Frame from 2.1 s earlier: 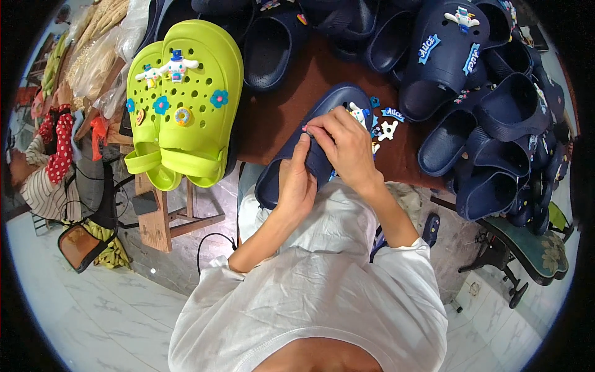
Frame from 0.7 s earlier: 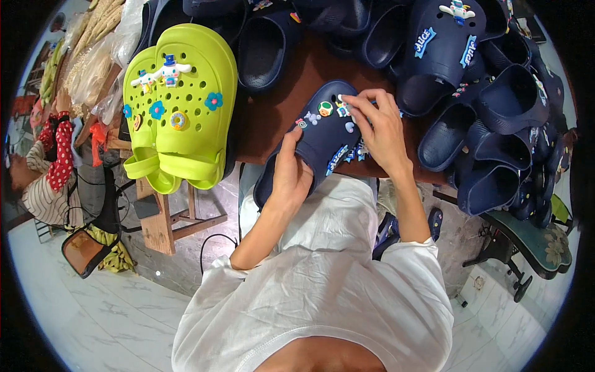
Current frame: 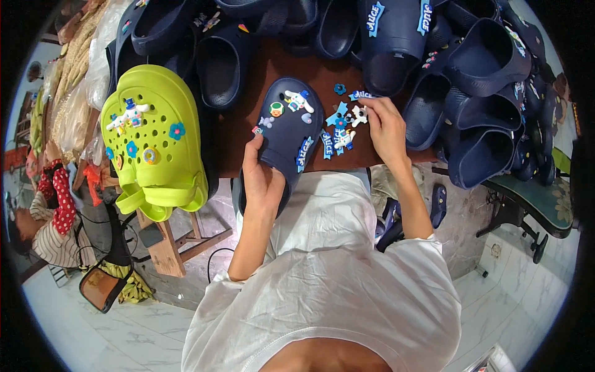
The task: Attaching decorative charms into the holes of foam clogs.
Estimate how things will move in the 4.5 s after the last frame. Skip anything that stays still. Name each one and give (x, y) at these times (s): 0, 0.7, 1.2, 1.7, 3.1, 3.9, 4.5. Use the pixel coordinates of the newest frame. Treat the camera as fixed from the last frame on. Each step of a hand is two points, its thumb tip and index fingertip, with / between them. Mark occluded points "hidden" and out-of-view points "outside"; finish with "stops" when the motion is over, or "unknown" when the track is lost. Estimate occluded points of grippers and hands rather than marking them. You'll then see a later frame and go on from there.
left hand: (259, 134)/(272, 126) (276, 138)/(283, 125) (270, 136)/(279, 120) (267, 138)/(278, 122) (296, 152)/(304, 142) (301, 159)/(306, 148) (296, 156)/(301, 141)
right hand: (367, 110)/(362, 101) (359, 119)/(363, 113) (344, 108)/(343, 102) (353, 107)/(352, 101) (313, 100)/(312, 94) (311, 100)/(311, 92) (315, 95)/(311, 89)

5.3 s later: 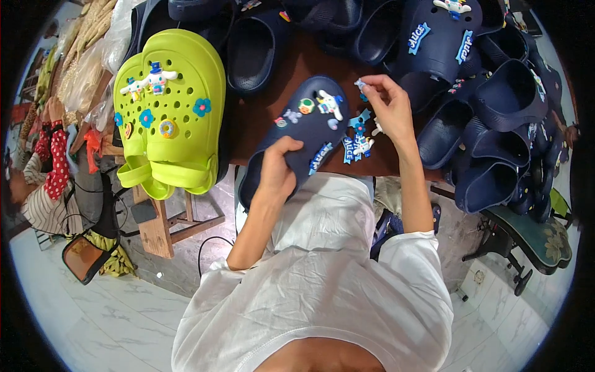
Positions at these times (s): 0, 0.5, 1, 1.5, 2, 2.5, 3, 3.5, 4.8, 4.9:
navy clog with green mushroom charm: (297, 139) (291, 133) (297, 139) (296, 141) (298, 142) (302, 135) (305, 128) (345, 102) outside outside
left hand: (297, 142)/(306, 128) (275, 125)/(293, 112) (280, 122)/(297, 116) (280, 121)/(297, 115) (275, 120)/(290, 114) (278, 118)/(292, 112) (291, 121)/(302, 108) (311, 97)/(325, 82) (309, 147)/(318, 135) (303, 142)/(308, 128)
right hand: (362, 89)/(360, 83) (358, 111)/(361, 100) (322, 109)/(325, 91) (307, 112)/(301, 96) (294, 117)/(285, 103) (311, 104)/(316, 95) (378, 125)/(384, 117) (357, 151)/(371, 127) (463, 24)/(444, 26) (439, 73)/(423, 67)

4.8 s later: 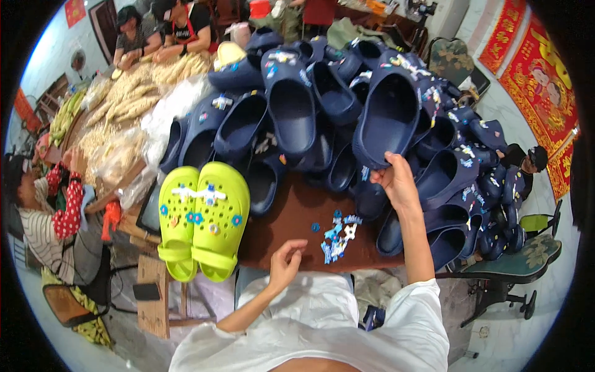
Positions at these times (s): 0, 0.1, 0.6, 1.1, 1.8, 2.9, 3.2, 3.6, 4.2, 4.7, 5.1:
navy clog with green mushroom charm: (390, 110) (379, 135) (298, 247) (377, 323) (371, 346) hidden hidden hidden hidden hidden hidden
navy clog with heart charms: (289, 100) (289, 100) (289, 100) (289, 100) (289, 100) (289, 100) (289, 100) (289, 100) (292, 105) (305, 208) (290, 247)
left hand: (298, 252)/(304, 243) (294, 248)/(298, 239) (265, 247)/(274, 238) (296, 244)/(299, 233) (299, 251)/(303, 239) (217, 279)/(212, 278) (253, 283)/(255, 278) (287, 187)/(276, 172) (290, 176)/(284, 163) (305, 256)/(276, 222) (276, 279)/(266, 253)
right hand: (389, 153)/(378, 158) (376, 190)/(368, 188) (311, 296)/(313, 286) (384, 355)/(383, 355) (372, 369)/(373, 369) (290, 253)/(286, 245) (289, 221)/(288, 212) (314, 152)/(324, 140) (311, 131)/(316, 126) (321, 255)/(325, 245) (319, 276)/(323, 262)

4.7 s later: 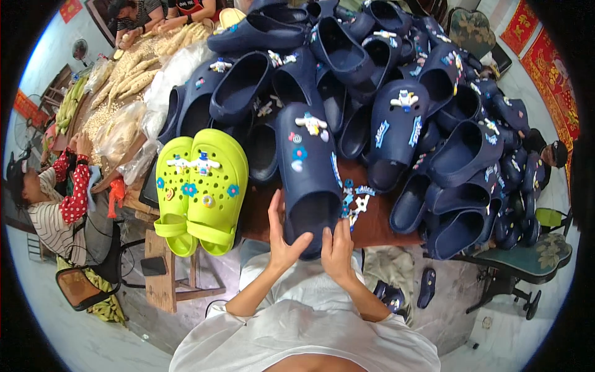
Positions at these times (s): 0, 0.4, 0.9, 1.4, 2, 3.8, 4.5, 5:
navy clog with heart charms: (309, 177) (294, 220) (292, 223) (299, 213) (301, 205) (300, 205) (297, 210) (295, 209)
white cartoon dog charm with blue hat: (311, 123) (311, 123) (311, 123) (311, 123) (311, 123) (314, 168) (318, 176) (313, 183)
left hand: (309, 230)/(278, 192) (280, 254)/(270, 225) (277, 252)/(270, 230) (274, 235)/(272, 218) (303, 232)/(294, 214) (295, 183)/(309, 175) (325, 195)/(327, 190) (320, 197)/(321, 195)
right hand: (327, 230)/(333, 218) (326, 251)/(331, 236) (322, 216)/(322, 194) (345, 193)/(348, 175) (345, 196)/(346, 189) (324, 176)/(327, 162) (311, 181)/(322, 172) (307, 184)/(316, 180)

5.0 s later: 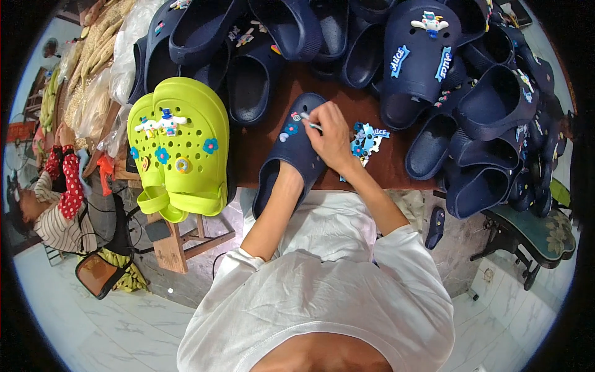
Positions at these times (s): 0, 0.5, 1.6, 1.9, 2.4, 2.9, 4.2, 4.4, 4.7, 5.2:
navy clog with heart charms: (293, 154) (296, 154) (303, 164) (302, 155) stops
white cartoon dog charm with blue hat: (311, 122) (343, 118) stops
blue flower charm: (291, 128) (291, 128) (291, 134) (337, 110) (340, 118) (316, 115) (317, 152) stops
left hand: (323, 135)/(324, 132) (294, 139)/(303, 132) (295, 138)/(281, 116) (294, 141)/(286, 124) (298, 158)/(297, 141) (299, 159)/(299, 145) (311, 171)/(305, 171) (313, 171)/(307, 165) (314, 170)/(308, 158) (309, 174)/(307, 159)
right hand: (306, 121)/(316, 115) (344, 119)/(349, 109) (297, 129)/(298, 123) (341, 110)/(343, 104) (345, 118)/(347, 113) (321, 112)/(320, 107) (321, 150)/(321, 147) (323, 151)/(324, 146) (335, 156)/(331, 143) (367, 141)/(365, 129)

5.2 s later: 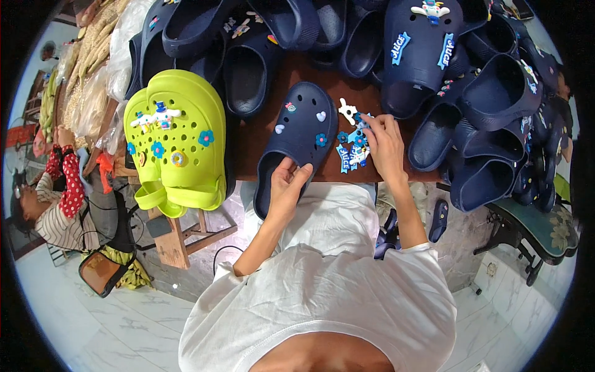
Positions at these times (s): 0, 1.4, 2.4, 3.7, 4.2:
left hand: (310, 165)/(308, 149) (309, 165)/(308, 171) (308, 166)/(307, 169) (305, 160)/(304, 144) (298, 157)/(299, 143)
right hand: (370, 130)/(367, 118) (317, 157)/(318, 153) (318, 166)/(318, 151) unknown

